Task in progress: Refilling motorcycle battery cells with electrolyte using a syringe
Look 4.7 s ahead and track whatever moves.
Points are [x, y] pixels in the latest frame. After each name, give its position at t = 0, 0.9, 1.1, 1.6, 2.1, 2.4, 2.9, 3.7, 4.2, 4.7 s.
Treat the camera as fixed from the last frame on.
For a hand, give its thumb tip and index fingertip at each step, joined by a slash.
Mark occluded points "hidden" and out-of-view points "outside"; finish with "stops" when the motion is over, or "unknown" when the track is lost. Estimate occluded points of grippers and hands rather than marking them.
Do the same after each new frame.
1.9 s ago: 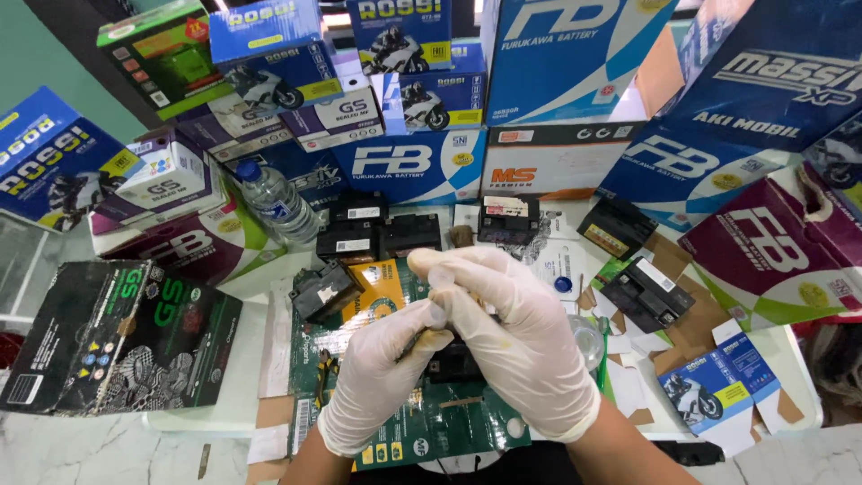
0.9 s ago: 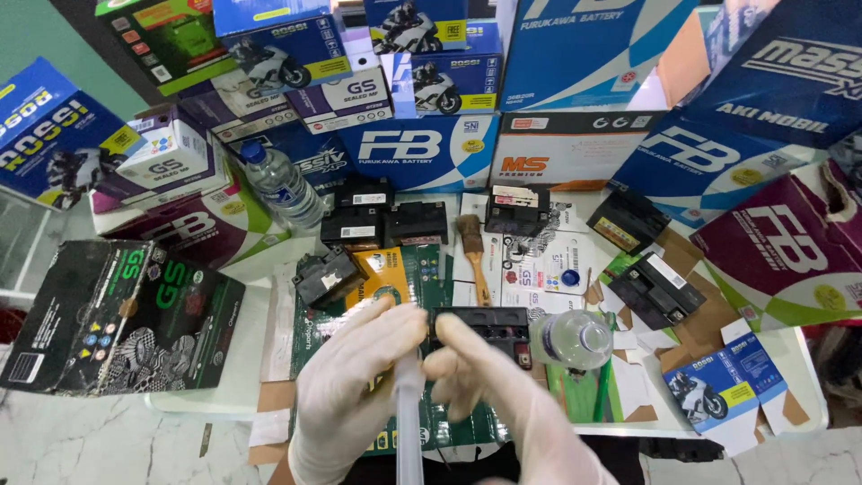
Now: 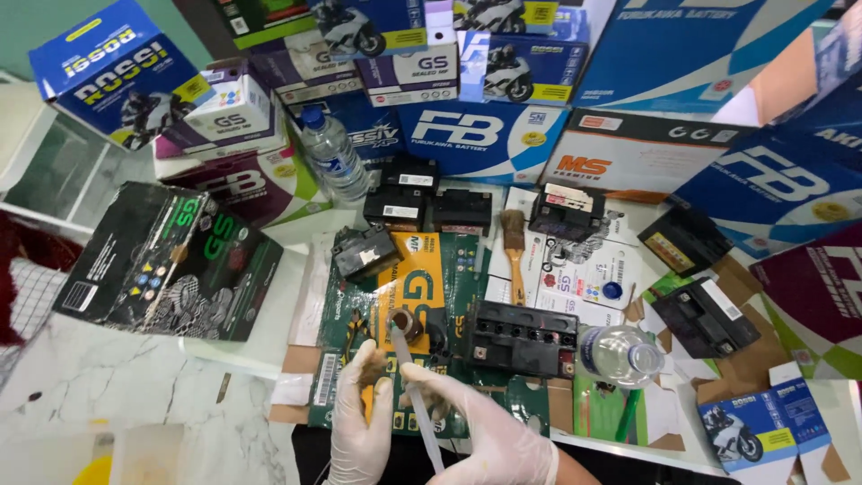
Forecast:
clear plastic syringe: [411, 384] [417, 407] [417, 403] [418, 392] [431, 382] [474, 381] [500, 371] [550, 363] [580, 334] [571, 332]
small brown cylindrical cup: [403, 322] [403, 322] [403, 322] [403, 322] [403, 322] [405, 328] [410, 313] [410, 303] [418, 302] [418, 302]
left hand: [388, 392]/[371, 347] [405, 400]/[405, 363] [406, 400]/[406, 362] [409, 404]/[409, 364] [407, 396]/[393, 350] [430, 354]/[369, 299] [425, 332]/[395, 275] [429, 324]/[384, 267] [433, 337]/[385, 275] [441, 334]/[426, 275]
right hand: outside/[406, 374] [421, 482]/[405, 388] [419, 463]/[406, 389] [414, 421]/[408, 391] [439, 422]/[433, 384] [489, 430]/[488, 379] [517, 418]/[517, 372] [591, 399]/[592, 356] [634, 341]/[617, 304] [600, 331]/[583, 308]

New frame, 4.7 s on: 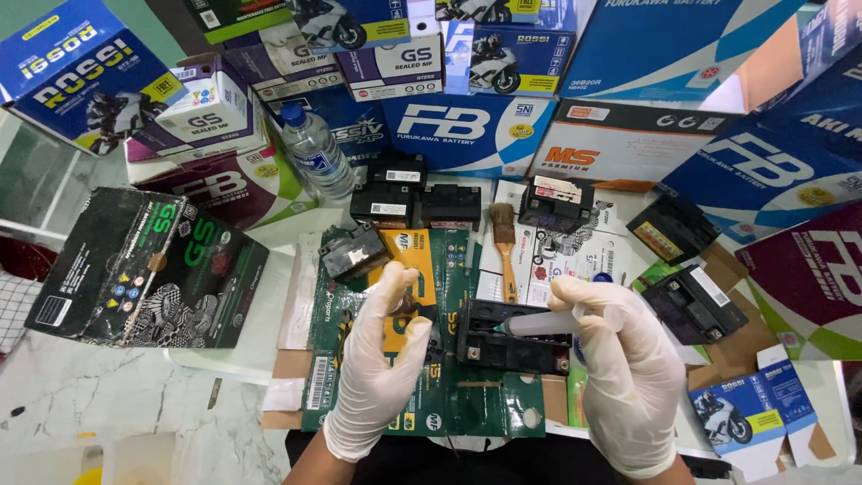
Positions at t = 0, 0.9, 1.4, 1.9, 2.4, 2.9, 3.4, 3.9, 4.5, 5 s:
clear plastic syringe: [552, 323] [540, 309] [545, 302] [532, 298] [499, 285] [498, 282] [495, 284] [491, 288] stops
left hand: [423, 330]/[405, 270] [472, 320]/[482, 271] [462, 303]/[478, 255] [464, 299]/[479, 254] [490, 314]/[506, 293] [491, 311]/[507, 292] [488, 315]/[503, 289] [486, 315]/[504, 297] [490, 315]/[500, 302] [489, 319]/[498, 307]
right hand: [582, 321]/[564, 298] [556, 304]/[536, 270] [556, 299]/[542, 311] [541, 296]/[522, 303] [502, 288]/[492, 253] [498, 284]/[489, 259] [496, 287]/[487, 260] [490, 290]/[480, 265] [487, 286]/[474, 257] [490, 281]/[473, 256]

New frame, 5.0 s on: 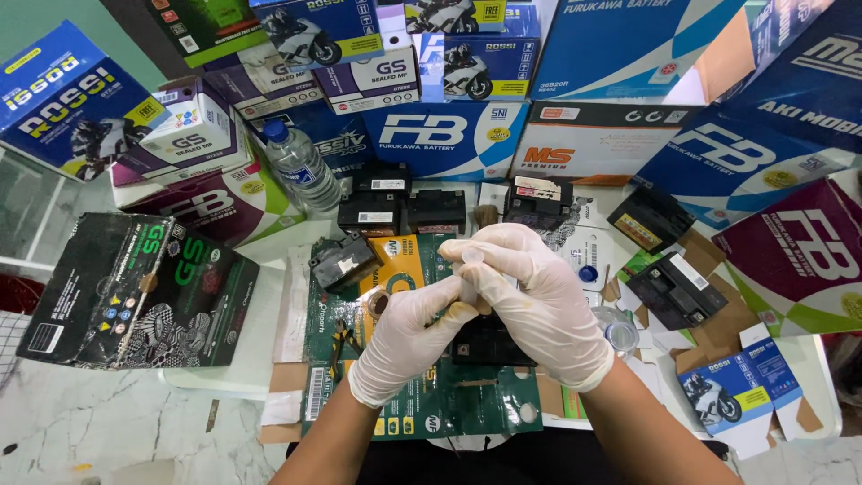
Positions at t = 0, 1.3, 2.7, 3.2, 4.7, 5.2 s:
clear plastic syringe: [469, 279] [469, 278] [466, 294] [466, 293] [477, 286] [483, 288]
left hand: [472, 314]/[481, 302] [472, 315]/[481, 296] [463, 284]/[477, 289] [468, 282]/[485, 278] [469, 293]/[490, 298] [469, 298]/[491, 293]
right hand: [469, 275]/[451, 253] [468, 273]/[457, 245] [459, 295]/[444, 266] [464, 289]/[446, 261] [467, 294]/[452, 257] [474, 289]/[463, 254]

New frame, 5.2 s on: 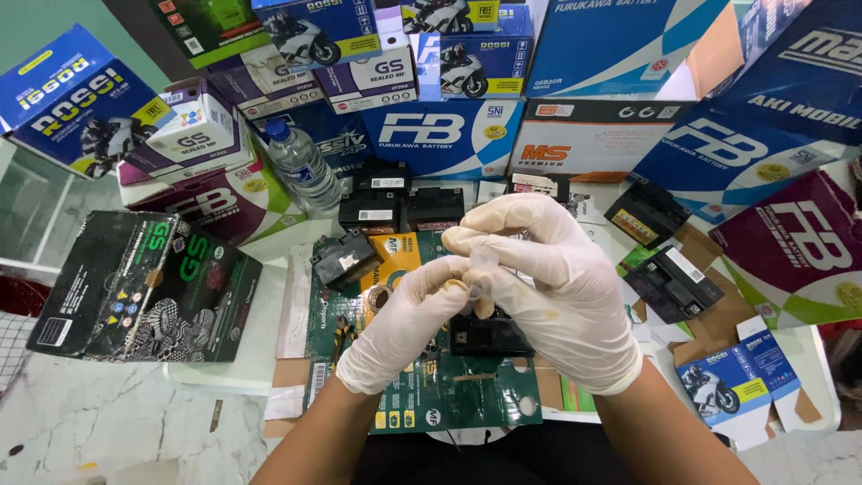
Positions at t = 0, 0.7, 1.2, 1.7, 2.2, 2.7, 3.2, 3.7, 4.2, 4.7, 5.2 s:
clear plastic syringe: [480, 278] [469, 265] [356, 379] [378, 382] [374, 387] [373, 375] [373, 373] [374, 361] [386, 379] [469, 320] [497, 263]
left hand: [466, 289]/[488, 284] [452, 295]/[479, 276] [389, 365]/[383, 360] [388, 410]/[382, 375] [378, 417]/[367, 374] [377, 470]/[367, 370] [387, 423]/[373, 371] [390, 402]/[376, 374] [377, 409]/[373, 364] [450, 352]/[450, 302] [478, 304]/[480, 263]
right hand: [470, 276]/[459, 241] [475, 299]/[474, 225] [420, 480]/[429, 328] outside/[375, 364] outside/[360, 380] [377, 462]/[367, 370] [377, 432]/[368, 371] [377, 408]/[369, 372] [394, 408]/[382, 372] [486, 327]/[470, 272] [513, 257]/[496, 219]

